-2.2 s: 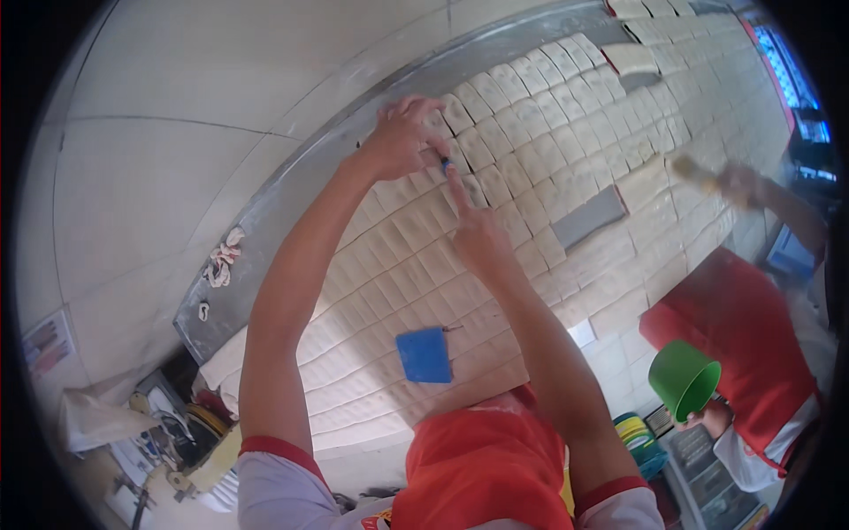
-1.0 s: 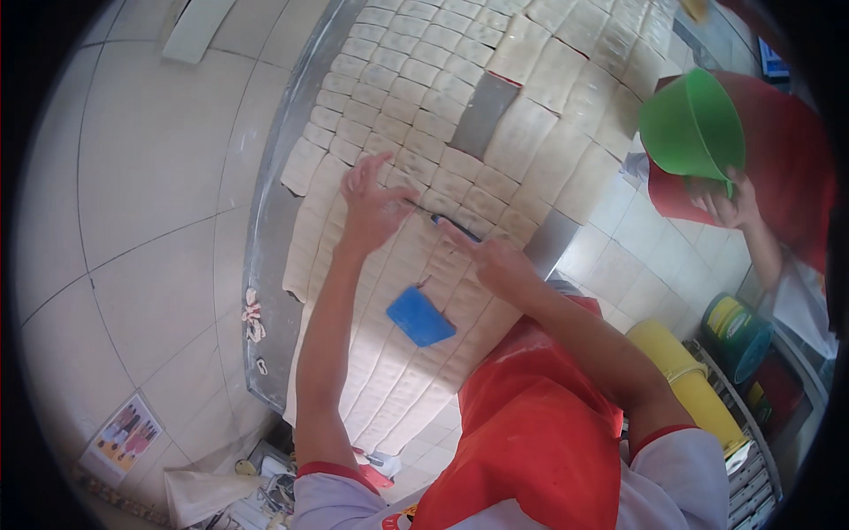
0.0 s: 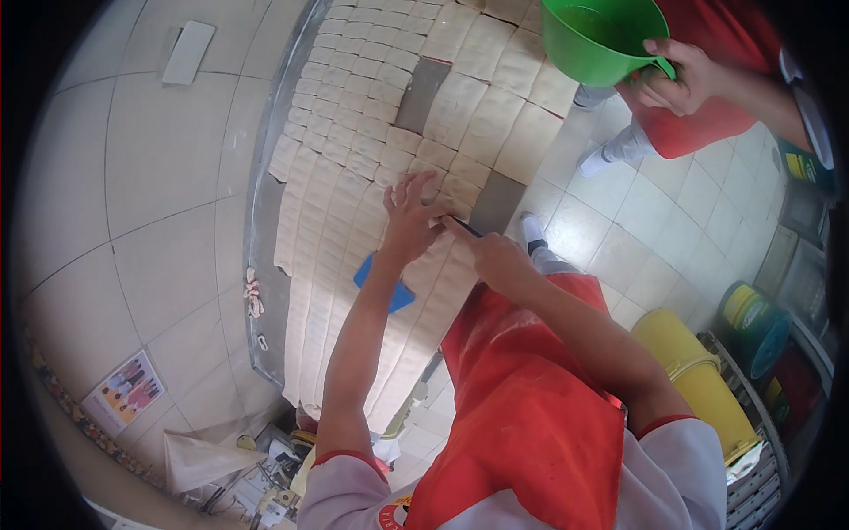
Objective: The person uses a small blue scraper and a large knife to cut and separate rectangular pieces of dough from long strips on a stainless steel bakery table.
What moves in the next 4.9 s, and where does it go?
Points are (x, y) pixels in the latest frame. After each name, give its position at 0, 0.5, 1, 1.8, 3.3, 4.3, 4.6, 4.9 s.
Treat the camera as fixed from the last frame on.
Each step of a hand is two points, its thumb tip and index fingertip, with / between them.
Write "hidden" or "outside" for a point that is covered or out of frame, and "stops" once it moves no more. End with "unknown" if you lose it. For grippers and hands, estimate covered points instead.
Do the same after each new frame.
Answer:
blue-handled knife: (455, 219) (474, 236) (536, 263) (460, 200) (466, 188) (455, 283) (467, 278) (460, 281)
long dough strip: (423, 334) (423, 334) (416, 350) (419, 346) (416, 353) (411, 362) stops
left hand: (441, 231)/(452, 214) (442, 223)/(451, 212) (458, 304)/(432, 299) (405, 371)/(406, 365) (393, 387)/(395, 374) (418, 353)/(422, 344) (414, 365)/(417, 356) (394, 399)/(396, 390)
right hand: (481, 255)/(450, 216) (522, 278)/(495, 240) (566, 290)/(561, 269) (484, 241)/(486, 223) (491, 228)/(491, 213) (453, 321)/(457, 311) (458, 308)/(465, 298) (452, 311)/(459, 303)

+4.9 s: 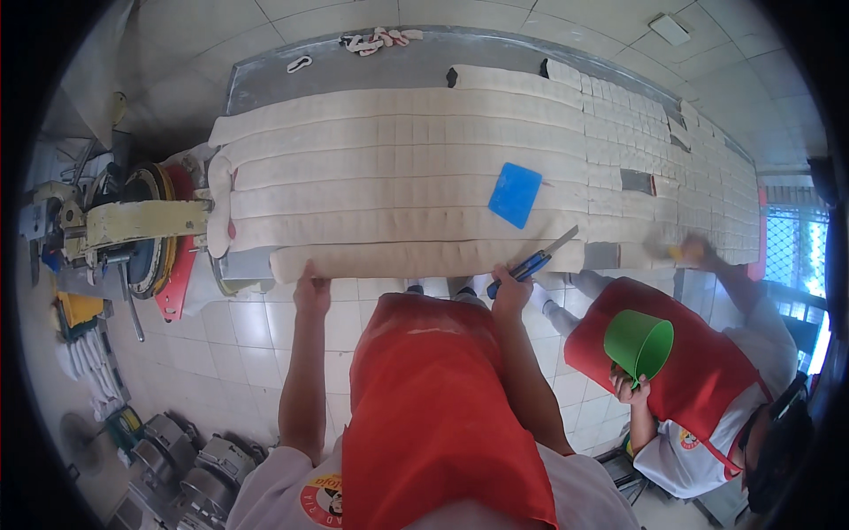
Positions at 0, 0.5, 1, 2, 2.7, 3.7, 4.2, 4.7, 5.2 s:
blue-handled knife: (539, 258) (535, 258) (595, 266) (554, 255) (470, 253) (560, 256) (564, 248) (458, 267) (467, 253)
long dough strip: (430, 258) (439, 257) (473, 255) (458, 255) (449, 255) (450, 256) (448, 253) (454, 255) (440, 257)
left hand: (307, 261)/(314, 256) (412, 262)/(416, 258) (436, 256)/(433, 255) (436, 264)/(434, 261) (339, 266)/(342, 260) (462, 260)/(459, 255) (470, 259)/(467, 260) (328, 278)/(289, 245) (390, 278)/(383, 236)
right hand: (498, 265)/(510, 267) (497, 269)/(506, 270) (565, 267)/(572, 274) (538, 278)/(543, 276) (448, 286)/(454, 282) (526, 270)/(535, 270) (547, 267)/(550, 271) (461, 297)/(464, 292) (448, 279)/(455, 279)

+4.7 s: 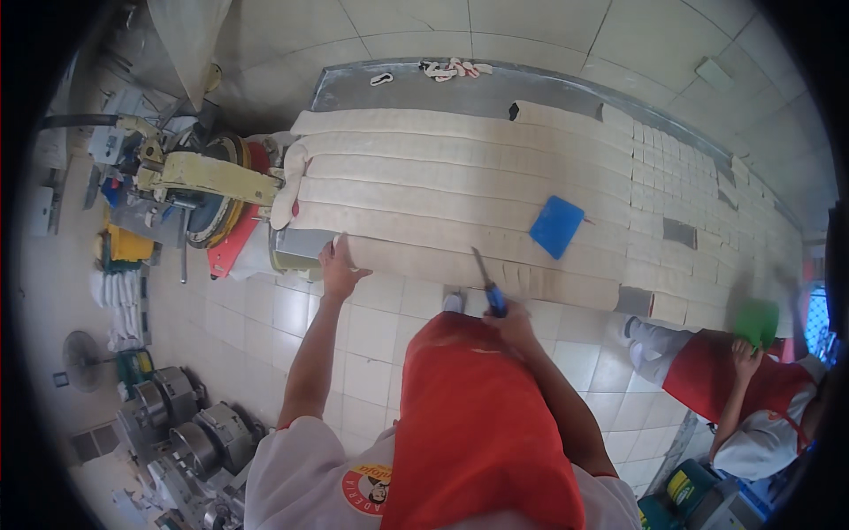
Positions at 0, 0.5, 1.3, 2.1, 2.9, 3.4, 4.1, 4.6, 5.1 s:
blue-handled knife: (490, 286) (500, 274) (621, 273) (621, 282) (636, 210) (618, 131) (620, 147) (614, 168) (606, 199)
long dough strip: (488, 274) (474, 271) (511, 276) stops
left hand: (369, 274)/(340, 235) (425, 285)/(426, 245) (534, 299)/(551, 276) (565, 313)/(583, 288) (616, 116)/(613, 106) (609, 120)/(608, 117) (608, 139)/(617, 143) (604, 159)/(613, 162) (600, 178)/(611, 182)
right hand: (487, 316)/(491, 312) (478, 296)/(484, 297) (601, 295)/(605, 297) (609, 300)/(615, 301) (623, 238)/(646, 215) (617, 161)/(623, 134) (612, 180)/(621, 151) (604, 201)/(615, 172) (597, 231)/(608, 199)

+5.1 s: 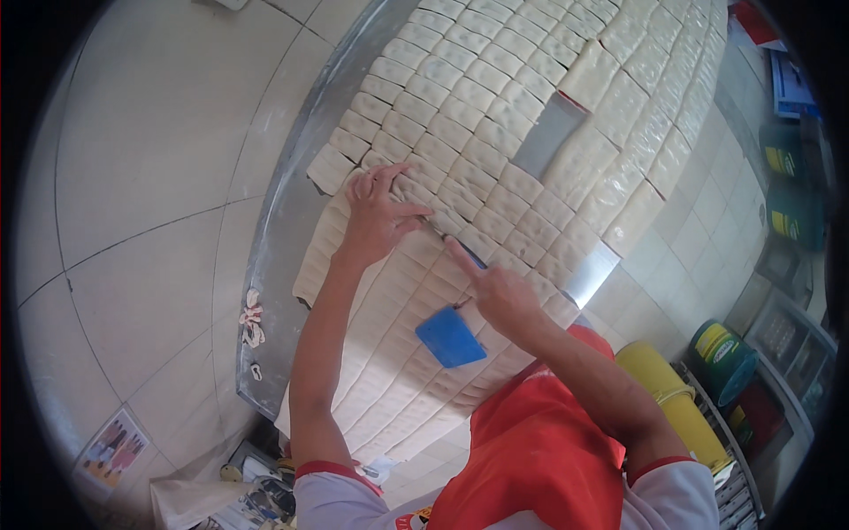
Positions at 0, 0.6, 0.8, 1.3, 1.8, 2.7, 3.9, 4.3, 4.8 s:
blue-handled knife: (448, 240) (490, 262) (507, 282) (535, 294) (557, 308) (511, 299) (361, 188) (386, 211) (417, 235)
blue plastic dough scraper: (451, 337) (451, 337) (451, 337) (451, 337) (451, 337) (447, 333) (314, 331) stops
left hand: (417, 229)/(428, 216) (473, 268)/(483, 256) (476, 274)/(486, 260) (511, 295)/(520, 284) (540, 306)/(551, 299) (462, 324)/(406, 313) (337, 168)/(347, 157) (357, 190)/(367, 180) (395, 227)/(406, 220)
right hand: (484, 285)/(451, 238) (521, 305)/(489, 267) (535, 320)/(505, 281) (558, 330)/(536, 298) (571, 339)/(556, 308) (540, 336)/(525, 299) (407, 231)/(373, 185) (429, 257)/(395, 209) (457, 282)/(422, 235)

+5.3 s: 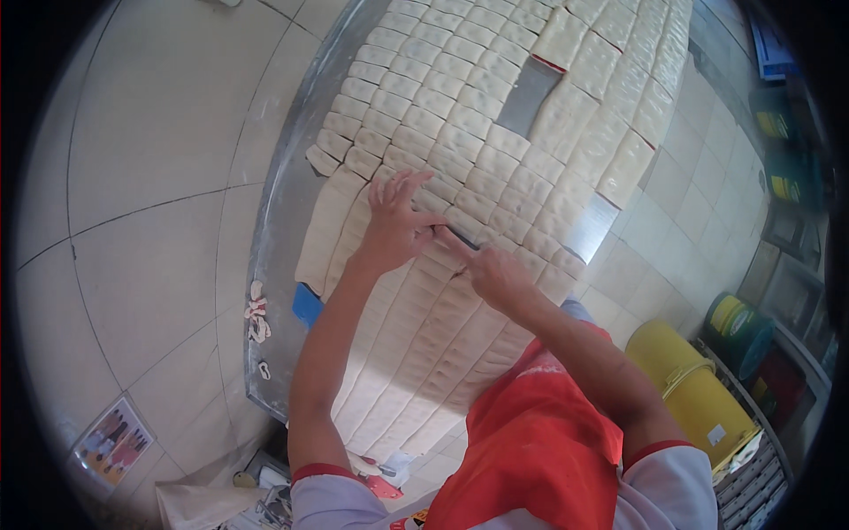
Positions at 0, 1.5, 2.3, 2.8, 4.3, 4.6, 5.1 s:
blue-handled knife: (448, 229) (540, 287) (578, 307) (450, 235) (351, 195) (347, 192) (377, 210)
small dough end piece: (320, 160) (320, 160) (320, 160) (330, 150) (271, 305) stops
left hand: (428, 234)/(439, 223) (525, 291)/(536, 280) (514, 274)/(473, 245) (335, 153)/(319, 144) (335, 189)/(334, 172) (343, 194)/(349, 179) (347, 198)/(350, 181)
right hand: (479, 268)/(442, 229) (569, 317)/(545, 287) (601, 339)/(587, 309) (485, 276)/(457, 232) (395, 233)/(359, 191) (388, 228)/(353, 190) (426, 251)/(384, 210)

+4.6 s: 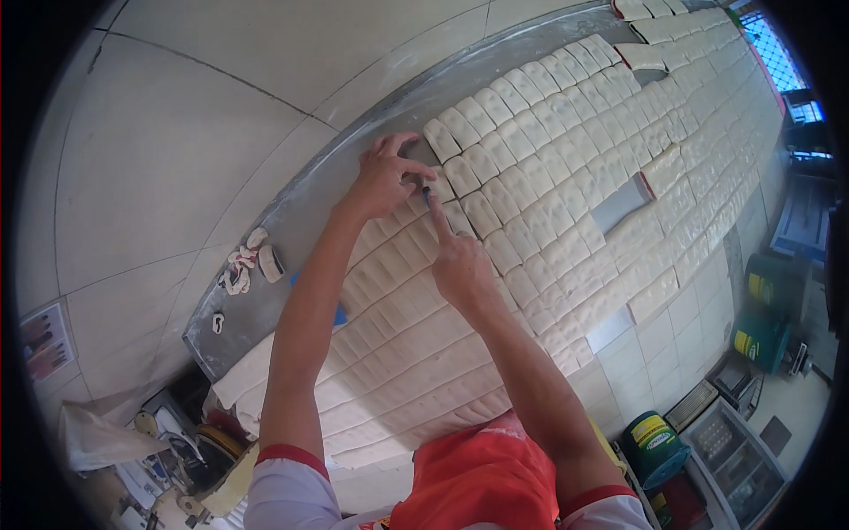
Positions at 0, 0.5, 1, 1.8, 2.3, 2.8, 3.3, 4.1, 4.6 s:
blue-handled knife: (427, 193) (446, 227) (467, 264) (505, 333) (521, 355) (546, 393) (511, 365) (411, 194) (431, 238)
left hand: (413, 191)/(428, 179) (416, 196)/(429, 183) (444, 244)/(457, 236) (483, 320)/(495, 313) (504, 350)/(515, 346) (518, 368)/(529, 362) (508, 378)/(499, 350) (400, 197)/(420, 185) (407, 212)/(422, 201)
right hand: (448, 251)/(434, 195) (474, 289)/(454, 232) (493, 325)/(473, 271) (520, 376)/(506, 338) (532, 393)/(523, 361) (552, 428)/(550, 400) (518, 400)/(523, 369) (438, 253)/(420, 195) (460, 299)/(441, 241)

